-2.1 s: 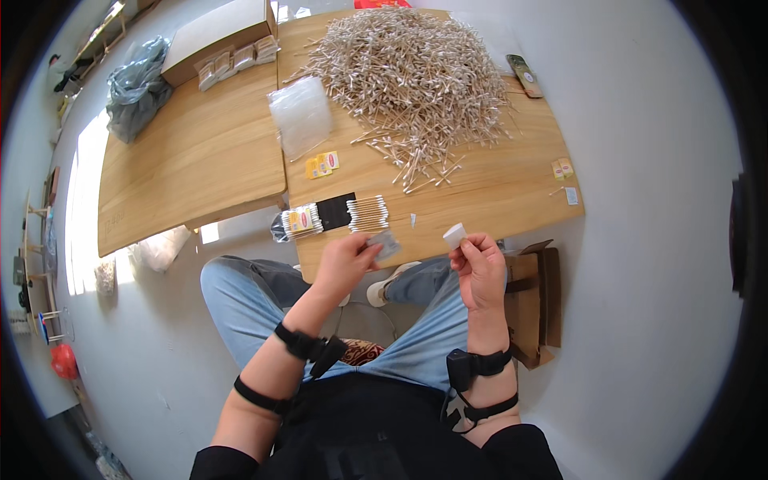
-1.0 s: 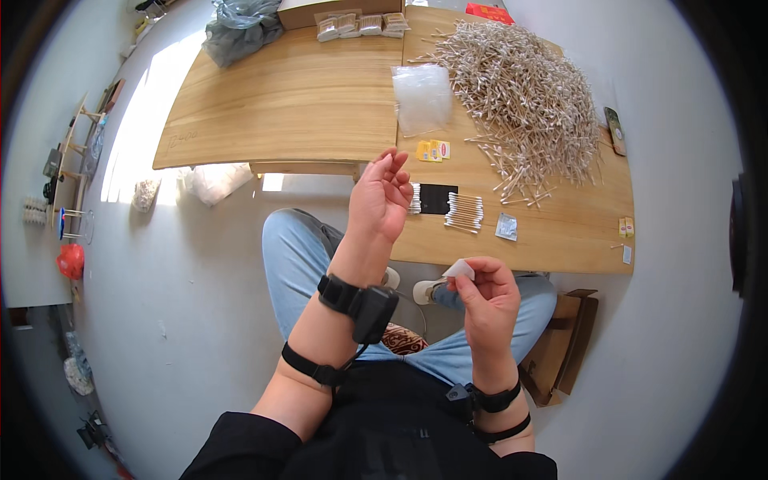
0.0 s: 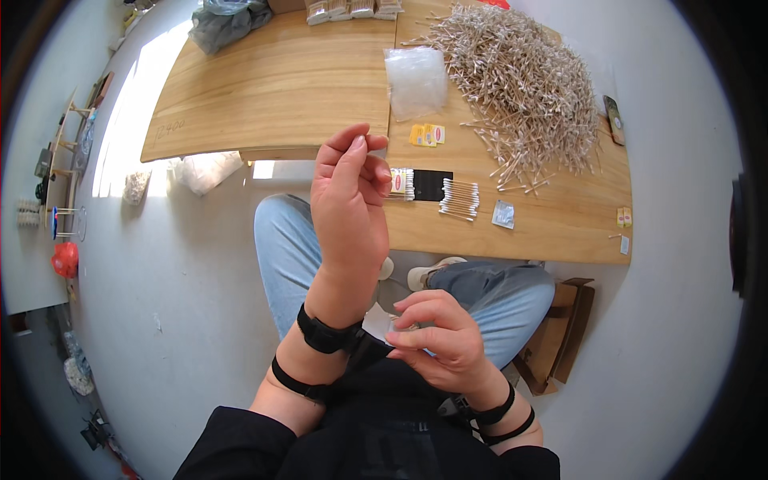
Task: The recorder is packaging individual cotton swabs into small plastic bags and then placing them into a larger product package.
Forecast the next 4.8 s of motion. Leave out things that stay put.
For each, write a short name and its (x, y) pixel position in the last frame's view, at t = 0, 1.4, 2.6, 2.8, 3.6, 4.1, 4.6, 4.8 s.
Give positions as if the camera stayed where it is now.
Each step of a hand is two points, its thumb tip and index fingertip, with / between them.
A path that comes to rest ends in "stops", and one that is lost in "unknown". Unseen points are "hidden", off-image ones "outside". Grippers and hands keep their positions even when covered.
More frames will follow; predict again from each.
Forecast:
small white cleaning wipe: (379, 323) (364, 314) (442, 275) (471, 257) (515, 309) (504, 345) (501, 339) (498, 330)
left hand: (356, 143)/(360, 126) (322, 148)/(332, 133) (357, 156)/(366, 147) (431, 197)/(451, 209) (494, 315)/(505, 308) (481, 354)/(493, 347) (478, 347)/(489, 343) (478, 339)/(489, 333)
right hand: (392, 354)/(392, 335) (369, 345)/(377, 333) (449, 276)/(441, 268) (492, 252)/(474, 249) (565, 199)/(552, 191) (573, 198)/(566, 193) (559, 199)/(553, 194) (559, 197)/(554, 193)

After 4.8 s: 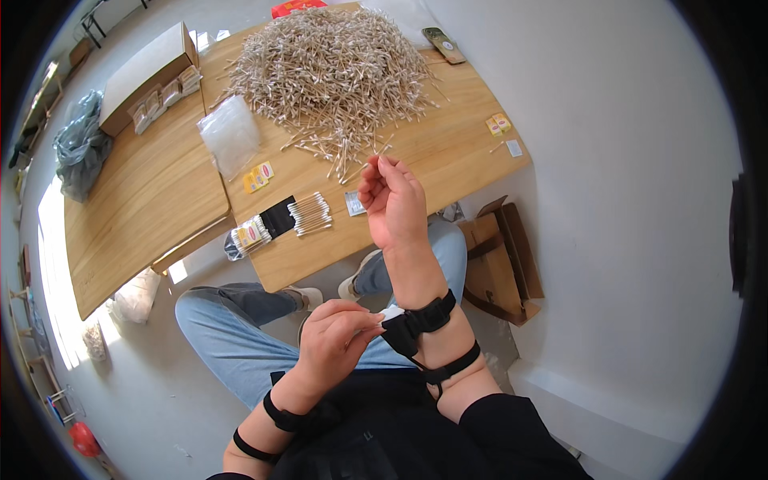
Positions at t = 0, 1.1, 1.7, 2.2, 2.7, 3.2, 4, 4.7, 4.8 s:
small white cleaning wipe: (390, 314) (357, 302) (323, 224) (312, 199) (338, 214) (339, 219) (340, 227) (323, 219) (321, 221)
left hand: (379, 331)/(378, 323) (345, 308)/(337, 299) (20, 286)/(84, 154) unknown
right hand: (384, 159)/(377, 159) (397, 167)/(390, 168) (393, 188)/(387, 190) (391, 193)/(386, 195) (396, 191)/(391, 193) stops

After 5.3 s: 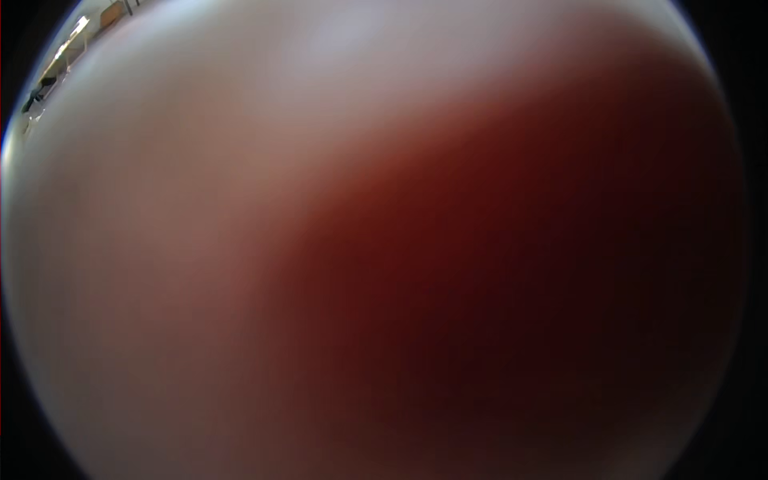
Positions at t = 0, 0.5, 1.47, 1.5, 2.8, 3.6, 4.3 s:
small white cleaning wipe: (384, 240) (328, 200) (593, 276) (611, 284) hidden hidden hidden
left hand: (44, 285)/(90, 134) (23, 273)/(59, 123) (178, 201)/(254, 122) (183, 199)/(258, 121) unknown

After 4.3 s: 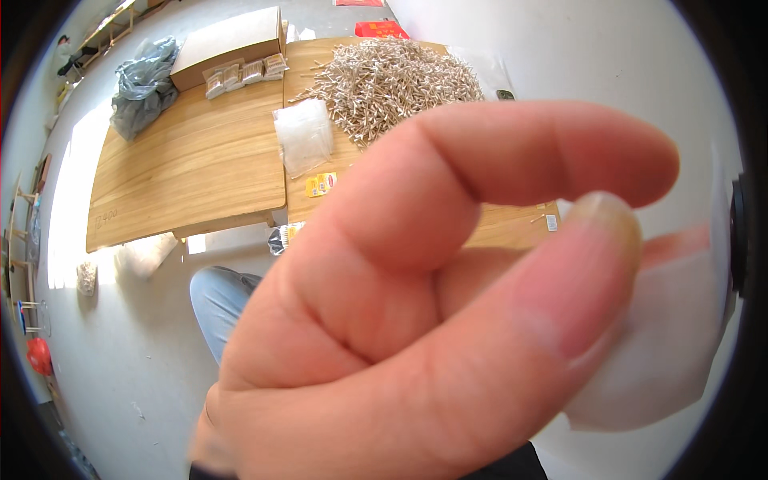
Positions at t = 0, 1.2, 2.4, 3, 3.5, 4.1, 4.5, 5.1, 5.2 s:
small white cleaning wipe: hidden (368, 259) (461, 274) (448, 272) hidden hidden hidden hidden hidden
blue and white wipe sachet: hidden (415, 232) (404, 241) (401, 280) (366, 296) (372, 299) stops
right hand: (450, 236)/(445, 239) (389, 280)/(402, 255) (461, 272)/(466, 269) (445, 277)/(454, 267) (389, 306)/(392, 298) (397, 300)/(392, 295) (395, 296)/(390, 288) stops

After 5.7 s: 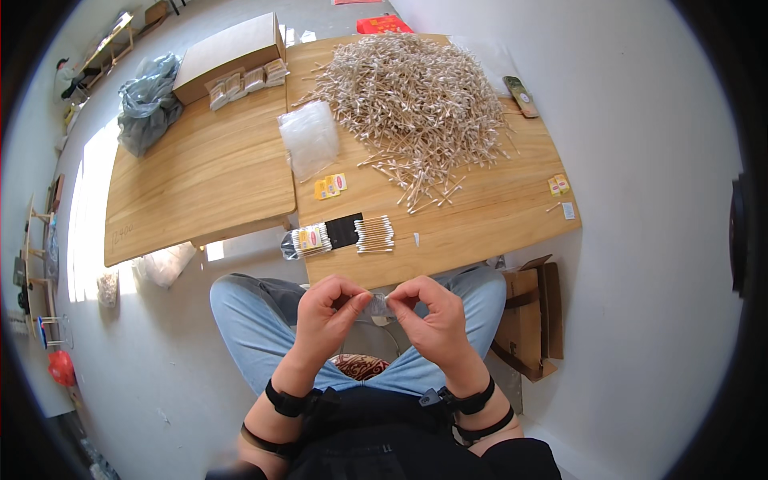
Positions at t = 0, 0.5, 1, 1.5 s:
right hand: (394, 302)/(395, 297) (390, 301)/(394, 296) (386, 304)/(389, 298) (384, 309)/(381, 305)

